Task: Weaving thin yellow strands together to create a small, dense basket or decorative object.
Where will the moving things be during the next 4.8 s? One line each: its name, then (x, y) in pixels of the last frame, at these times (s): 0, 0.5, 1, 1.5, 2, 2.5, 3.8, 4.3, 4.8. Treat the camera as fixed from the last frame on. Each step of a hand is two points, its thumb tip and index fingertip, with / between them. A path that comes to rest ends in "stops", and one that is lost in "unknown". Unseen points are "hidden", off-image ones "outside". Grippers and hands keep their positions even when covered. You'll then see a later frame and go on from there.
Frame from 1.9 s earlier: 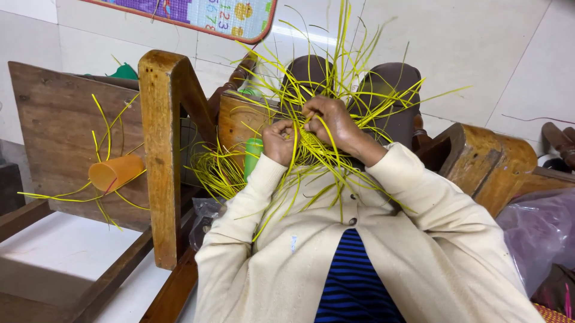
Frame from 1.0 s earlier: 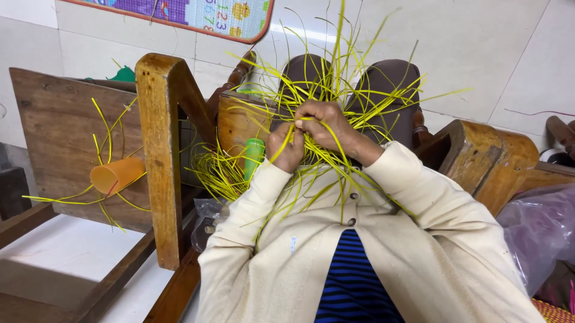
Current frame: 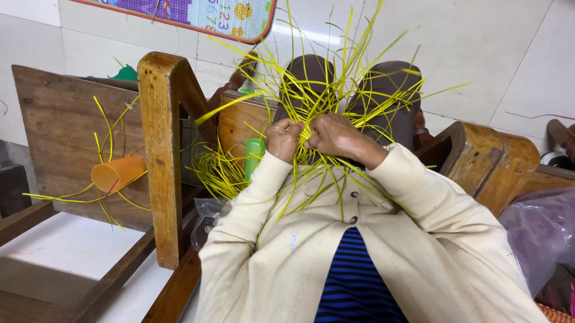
left hand: (299, 125)/(300, 128) (288, 125)/(292, 124) (289, 126)/(293, 125) (296, 130)/(299, 127) (302, 134)/(302, 131) (305, 132)/(303, 132) (303, 130)/(303, 122) (300, 132)/(301, 126) (286, 129)/(289, 126)
right hand: (311, 134)/(319, 141) (313, 114)/(311, 110) (308, 116)/(307, 117) (298, 116)/(300, 112) (299, 107)/(296, 111) (301, 93)/(301, 98) (308, 120)/(307, 111) (303, 114)/(300, 112) (306, 120)/(302, 111)

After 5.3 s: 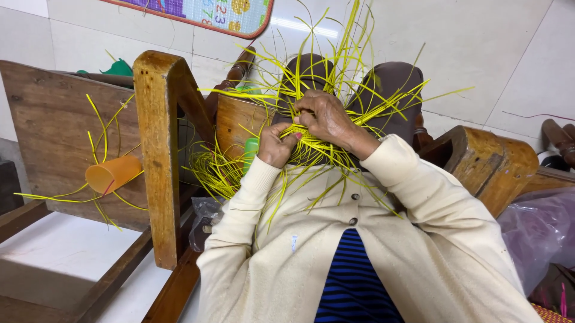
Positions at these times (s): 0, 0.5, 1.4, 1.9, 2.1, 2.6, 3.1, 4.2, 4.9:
yellow woven basket piece with loose strands: (305, 135) (309, 134) (328, 105) (331, 110) (331, 111) (334, 111) (334, 111) (330, 111) (294, 113)
left hand: (299, 133)/(302, 129) (302, 136)/(304, 135) (350, 149)/(335, 119) (354, 145)/(354, 128) (356, 148)/(356, 131) (359, 150)/(358, 131) (365, 151)/(359, 130) (360, 150)/(357, 130) (268, 121)/(253, 103)
right hand: (298, 112)/(294, 110) (303, 95)/(303, 98) (335, 101)/(327, 104) (350, 96)/(344, 104) (352, 96)/(346, 102) (398, 121)/(389, 123) (406, 136)/(396, 135) (351, 102)/(345, 101) (303, 127)/(294, 119)

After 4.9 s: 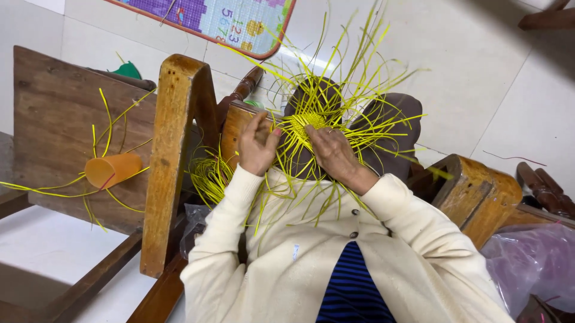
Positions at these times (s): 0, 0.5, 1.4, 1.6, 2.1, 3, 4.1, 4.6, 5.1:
yellow woven basket piece with loose strands: (306, 126) (304, 132) (307, 137) (307, 135) (308, 136) (317, 139) (317, 144) (319, 143) (305, 144)
left hand: (279, 131)/(267, 113) (290, 123)/(294, 125) (294, 133)/(297, 139) (290, 130)/(295, 132) (294, 125)/(298, 126) (301, 128)/(303, 135) (308, 135)/(311, 135) (314, 138)/(317, 142) (294, 135)/(297, 138)
right hand: (313, 139)/(306, 131) (307, 120)/(301, 119) (309, 126)/(302, 127) (315, 112)/(310, 110) (321, 123)/(316, 126) (325, 156)/(323, 150) (317, 128)/(314, 122) (317, 114)/(314, 114) (306, 135)/(309, 134)

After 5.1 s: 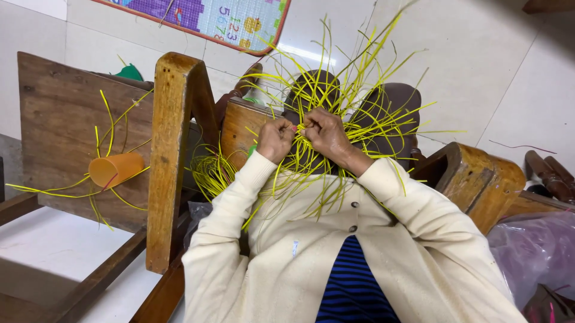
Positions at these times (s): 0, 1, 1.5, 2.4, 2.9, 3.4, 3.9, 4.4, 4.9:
yellow woven basket piece with loose strands: (304, 137) (303, 137) (306, 138) (305, 138) (304, 139) (302, 135) (301, 135) (312, 137) (319, 134)
left hand: (293, 129)/(295, 132) (291, 127)/(294, 127) (297, 130)/(299, 129) (294, 125)/(291, 122) (295, 128)/(295, 129) (292, 122)/(291, 129) (293, 124)/(293, 129) (301, 128)/(299, 132) (304, 126)/(301, 135)
right hand: (304, 128)/(306, 126) (303, 124)/(305, 126) (310, 120)/(309, 123) (304, 124)/(296, 113) (301, 128)/(293, 115) (298, 130)/(296, 123) (298, 132)/(295, 133) (321, 148)/(318, 153) (344, 140)/(336, 142)

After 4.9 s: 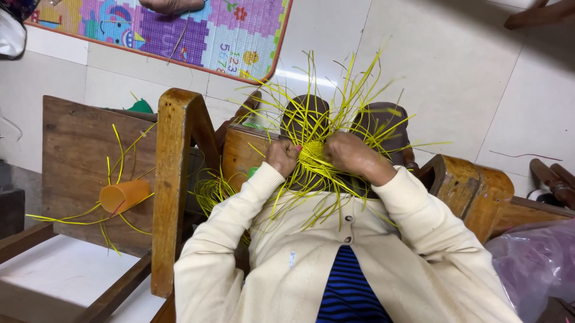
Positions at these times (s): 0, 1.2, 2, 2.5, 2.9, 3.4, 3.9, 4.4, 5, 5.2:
yellow woven basket piece with loose strands: (312, 153) (326, 139) (340, 136) (339, 137) (339, 137) (339, 138) (340, 142) (339, 143) stops
left hand: (298, 146)/(296, 155) (309, 144)/(302, 140) (327, 139)/(325, 132) (325, 142)/(323, 133) (320, 143)/(317, 136) (324, 143)/(321, 137) (332, 139)/(330, 141) (332, 142)/(331, 143) (326, 142)/(327, 142) (328, 143)/(328, 140)
right hand: (335, 157)/(327, 159) (343, 142)/(333, 124) (358, 132)/(355, 130) (356, 130)/(354, 127) (357, 136)/(360, 128) (354, 129)/(355, 128) (353, 135)/(349, 134) (344, 132)/(342, 123) (338, 144)/(342, 135) (346, 138)/(349, 138)

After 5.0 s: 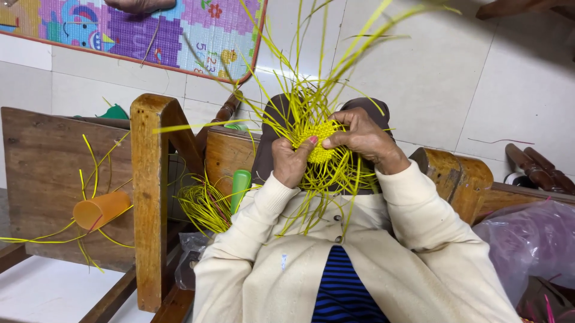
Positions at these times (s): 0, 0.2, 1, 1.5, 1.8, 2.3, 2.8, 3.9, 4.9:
yellow woven basket piece with loose strands: (321, 142) (318, 143) (311, 145) (312, 148) (311, 149) (309, 153) stops
left hand: (309, 142)/(310, 142) (311, 144)/(311, 141) (311, 142)/(305, 124) (309, 138)/(315, 122) (310, 135)/(311, 125) (314, 141)/(311, 121) (309, 142)/(312, 128) stops
right hand: (321, 145)/(325, 135) (329, 138)/(332, 137) (318, 137)/(317, 135) (319, 135)/(313, 132) (323, 139)/(323, 144) (321, 142)/(322, 143) (318, 141)/(317, 144) (314, 139)/(310, 137) (320, 139)/(315, 143)

